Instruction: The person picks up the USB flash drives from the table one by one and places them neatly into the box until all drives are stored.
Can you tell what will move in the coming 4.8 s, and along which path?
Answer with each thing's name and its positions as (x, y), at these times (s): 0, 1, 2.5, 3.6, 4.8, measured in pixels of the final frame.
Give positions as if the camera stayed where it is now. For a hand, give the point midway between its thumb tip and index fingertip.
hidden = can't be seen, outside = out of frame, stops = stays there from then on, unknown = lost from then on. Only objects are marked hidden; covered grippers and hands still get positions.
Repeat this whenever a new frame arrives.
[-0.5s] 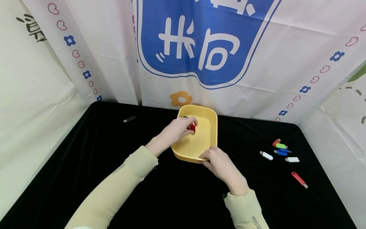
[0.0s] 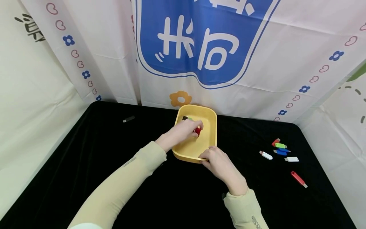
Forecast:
dark red USB flash drive: (197, 131) (198, 129) (197, 124) stops
left hand: (195, 133) (194, 130) (192, 124) (191, 110) (150, 110)

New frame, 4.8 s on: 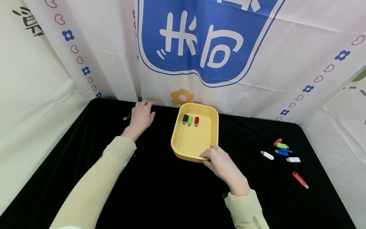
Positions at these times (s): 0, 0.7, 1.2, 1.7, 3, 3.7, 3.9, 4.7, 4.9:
black USB flash drive: (128, 117) hidden hidden (147, 116) (190, 115) (200, 122) (202, 125) (204, 129) (205, 129)
left hand: (150, 108) (132, 115) (130, 116) (144, 117) (188, 118) (197, 124) (198, 127) (201, 126) (203, 123)

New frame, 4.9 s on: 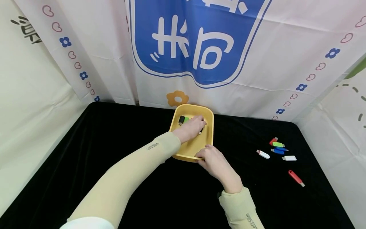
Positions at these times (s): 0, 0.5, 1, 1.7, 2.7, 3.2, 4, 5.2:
black USB flash drive: (201, 130) (200, 128) (199, 125) (197, 124) (196, 123) stops
left hand: (199, 124) (193, 128) (193, 124) (191, 124) (194, 121) (192, 118) (170, 126) (165, 133)

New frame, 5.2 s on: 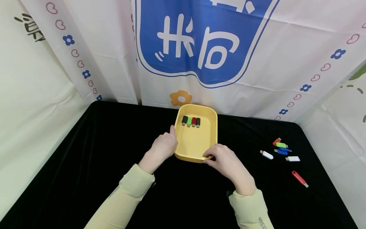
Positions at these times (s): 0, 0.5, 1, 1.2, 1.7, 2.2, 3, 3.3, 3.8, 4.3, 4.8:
rounded white USB flash drive: (267, 155) (267, 155) (267, 155) (267, 155) (267, 155) (266, 154) (255, 150) (243, 141) (216, 134) (206, 128) (206, 126)
right hand: (197, 159) (231, 148) (259, 148) (263, 151) (263, 154) (263, 155) (255, 150) (243, 139) (216, 134) (204, 126) (201, 125)

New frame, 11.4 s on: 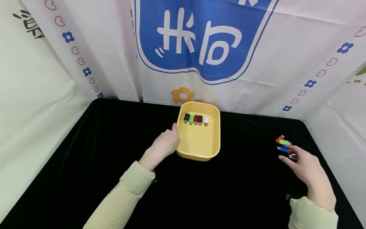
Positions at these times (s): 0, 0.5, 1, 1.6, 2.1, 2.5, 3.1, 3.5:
long bright red USB flash drive: (301, 177) (301, 177) (297, 172) (282, 162) (263, 149) (255, 148) (245, 147) (241, 145)
right hand: (280, 151) (291, 169) (290, 173) unknown

